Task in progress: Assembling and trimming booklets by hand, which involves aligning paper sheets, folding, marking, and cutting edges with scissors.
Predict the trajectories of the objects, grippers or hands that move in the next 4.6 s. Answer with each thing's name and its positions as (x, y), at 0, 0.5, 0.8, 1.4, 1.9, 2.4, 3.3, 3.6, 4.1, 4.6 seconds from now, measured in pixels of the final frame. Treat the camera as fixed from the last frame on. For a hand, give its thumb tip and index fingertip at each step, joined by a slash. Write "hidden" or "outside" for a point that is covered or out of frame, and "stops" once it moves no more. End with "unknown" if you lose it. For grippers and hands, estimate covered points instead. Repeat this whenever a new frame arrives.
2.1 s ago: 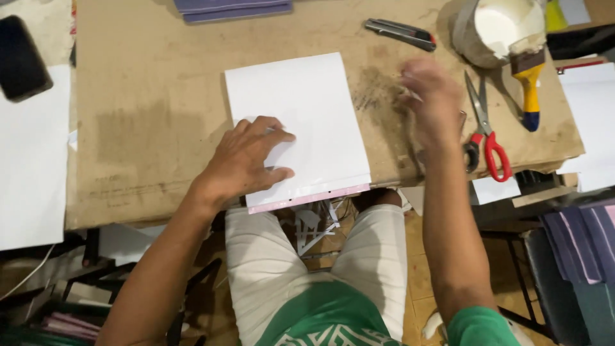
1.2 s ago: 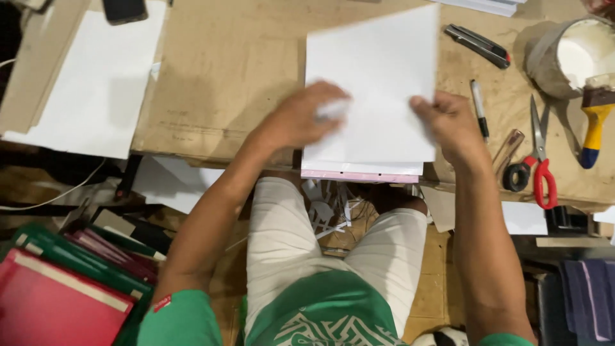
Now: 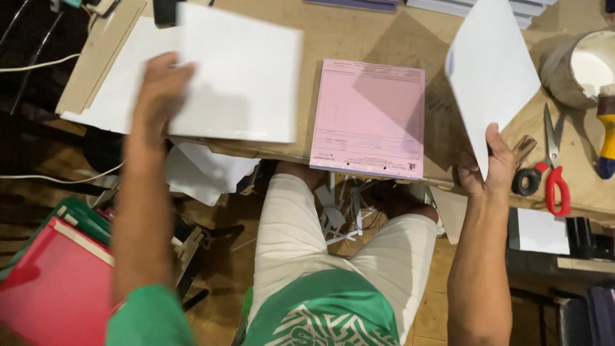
white folded endpaper sheet: (492, 72) (479, 73) (493, 92) (388, 101) (374, 113) (372, 113) (373, 98) (375, 98) (374, 98) (380, 101)
white folded sheet with glue dabs: (238, 77) (195, 90) stops
left hand: (195, 65)/(190, 65) (401, 168)/(395, 102) (390, 114)/(376, 115) (310, 176)/(311, 129) (325, 168)/(323, 153) (327, 168)/(324, 160) (325, 151)/(325, 148) (335, 155)/(334, 151) (353, 159)/(348, 150) (335, 155)/(336, 141)
right hand: (493, 123)/(479, 124) (454, 137)/(436, 145) (503, 143)/(592, 120) (431, 130)/(430, 136) (422, 135)/(429, 132) (419, 138)/(430, 131) (414, 169)/(417, 163) (415, 170)/(417, 163) stops

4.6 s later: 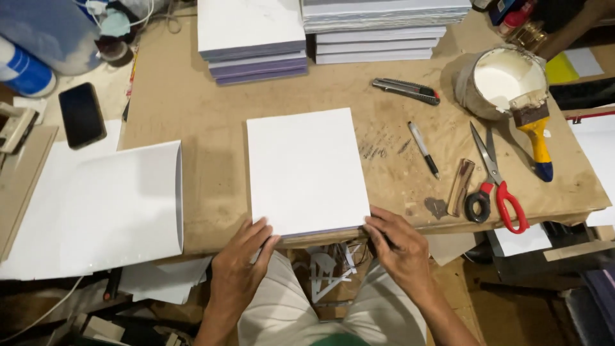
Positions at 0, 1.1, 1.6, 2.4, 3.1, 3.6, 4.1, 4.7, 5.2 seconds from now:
left hand: (277, 240)/(272, 228) (272, 238)/(268, 227) (274, 235)/(270, 228) (261, 212)/(248, 205) (269, 226)/(262, 212) (279, 237)/(277, 229) (280, 238)/(279, 231) (284, 234)/(283, 229) (273, 237)/(273, 230)
right hand: (367, 231)/(367, 218) (366, 229)/(367, 216) (371, 226)/(366, 219) (368, 224)/(365, 221) (369, 224)/(364, 218) (375, 226)/(370, 220) (379, 228)/(372, 220) (372, 225)/(367, 214) (371, 222)/(364, 214)

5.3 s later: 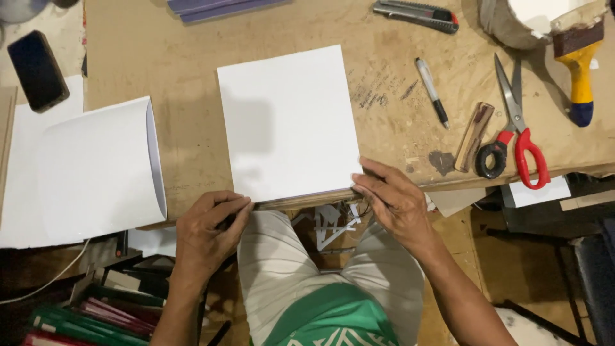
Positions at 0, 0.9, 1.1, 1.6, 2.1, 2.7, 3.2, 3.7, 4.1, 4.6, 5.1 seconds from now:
white folded endpaper sheet: (289, 123) (291, 124) (289, 123) (287, 127) (285, 128) (281, 128) (280, 130) (279, 130) (281, 128) (271, 133) (277, 135)
left hand: (250, 207)/(249, 201) (289, 205)/(301, 186) (292, 206)/(299, 184) (283, 210)/(282, 187) (283, 199)/(281, 191) (279, 186)/(276, 192) (277, 183)/(262, 199) (276, 206)/(279, 202) (323, 195)/(324, 193) (243, 210)/(243, 204) (250, 209)/(247, 205)
right hand: (360, 189)/(353, 178) (352, 198)/(355, 177) (352, 194)/(353, 180) (354, 191)/(351, 182) (355, 190)/(349, 183) (354, 192)/(350, 181) (358, 191)/(351, 180) (348, 188)/(348, 183) (344, 191)/(345, 184) (356, 183)/(351, 177) (324, 200)/(315, 194)

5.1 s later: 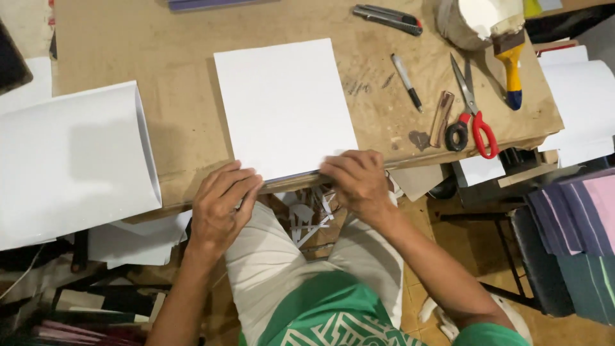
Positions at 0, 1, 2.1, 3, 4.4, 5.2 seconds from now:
white folded endpaper sheet: (285, 110) (278, 104) (274, 107) (280, 98) (301, 104) (280, 109)
pink booklet: (291, 177) (291, 177) (291, 177) (291, 177) (302, 108) (240, 149)
wooden folding stick: (441, 119) (444, 69) hidden (410, 121) stops
white and black pen: (406, 82) (406, 82) (406, 82) (406, 82) (400, 81) (314, 85)
left hand: (261, 182)/(259, 178) (238, 164)/(236, 131) (216, 156)/(234, 132) (238, 173)/(237, 151) (355, 168)/(347, 131) (343, 161)/(333, 141)
right hand: (329, 171)/(321, 166) (430, 102)/(432, 96) (229, 238)/(203, 206) (273, 171)/(264, 163) (371, 83)/(364, 75) (300, 103)/(296, 105)

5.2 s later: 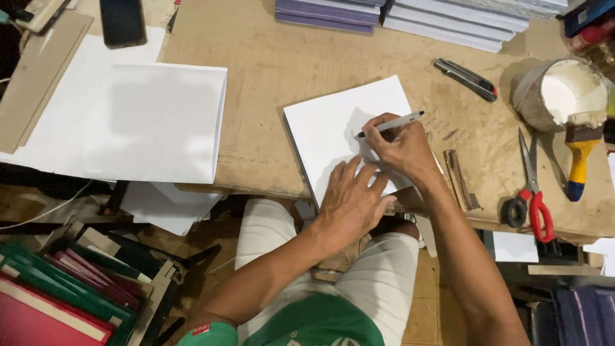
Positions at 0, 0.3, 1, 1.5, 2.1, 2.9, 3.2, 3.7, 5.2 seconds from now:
white folded endpaper sheet: (346, 135) (346, 137) (348, 135) (353, 142) (357, 145) (372, 155) (370, 158) hidden (425, 198)
pink booklet: (300, 159) (300, 160) (300, 159) (296, 147) (288, 120) (371, 157) (368, 160) (435, 160) (370, 187)
white and black pen: (390, 124) (392, 123) (394, 125) (404, 118) (396, 109) (490, 109) (482, 136) stops
red and black scissors: (531, 189) (531, 189) (531, 189) (531, 189) (531, 189) (531, 189) (531, 189) (544, 220) (403, 301)
left hand: (390, 199)/(385, 178) (387, 199)/(384, 180) (388, 197)/(385, 179) (374, 214)/(371, 181) (351, 160)/(345, 137) (331, 173)/(318, 148) (350, 215)/(369, 209) (385, 114)/(379, 82) (394, 245)/(387, 246)
right hand: (368, 135)/(363, 135) (373, 129)/(365, 129) (374, 134)/(369, 134) (380, 120)/(377, 121) (369, 114)/(364, 113) (480, 123)/(491, 119) (519, 173)/(521, 167) (519, 234)/(534, 248) (386, 319)/(379, 327)

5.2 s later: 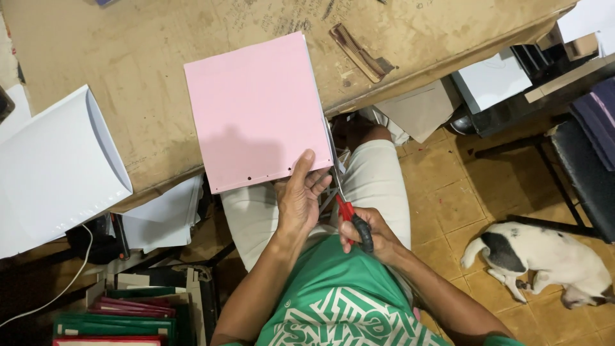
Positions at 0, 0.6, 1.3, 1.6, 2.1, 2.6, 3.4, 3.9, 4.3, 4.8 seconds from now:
white folded endpaper sheet: (317, 91) (314, 75) (321, 79) (334, 99) (333, 99) (333, 96) (340, 110) (338, 110) (344, 120) (346, 128)
pink booklet: (258, 113) (259, 115) (268, 125) (278, 147) (278, 149) (280, 149) (285, 160) (284, 160) (286, 171) (288, 177)
red and black scissors: (344, 202) (344, 204) (350, 202) (355, 207) (354, 211) (358, 212) (360, 214) (359, 211) (355, 205) (356, 206)
left hand: (313, 155)/(310, 159) (312, 154)/(310, 159) (283, 172)/(289, 166) (292, 195)/(299, 194) (291, 196)/(300, 195) (291, 196)/(293, 192) (297, 207)/(298, 203) (294, 207)/(297, 205) (294, 219)/(281, 199) (295, 226)/(280, 206)
right hand: (338, 225)/(340, 235) (335, 229)/(342, 236) (344, 229)/(351, 238) (342, 227)/(354, 237) (338, 229)/(352, 239) (352, 237)/(357, 245) (345, 232)/(342, 229) (342, 229)/(343, 232) (341, 227)/(346, 225) (339, 223)/(343, 228)

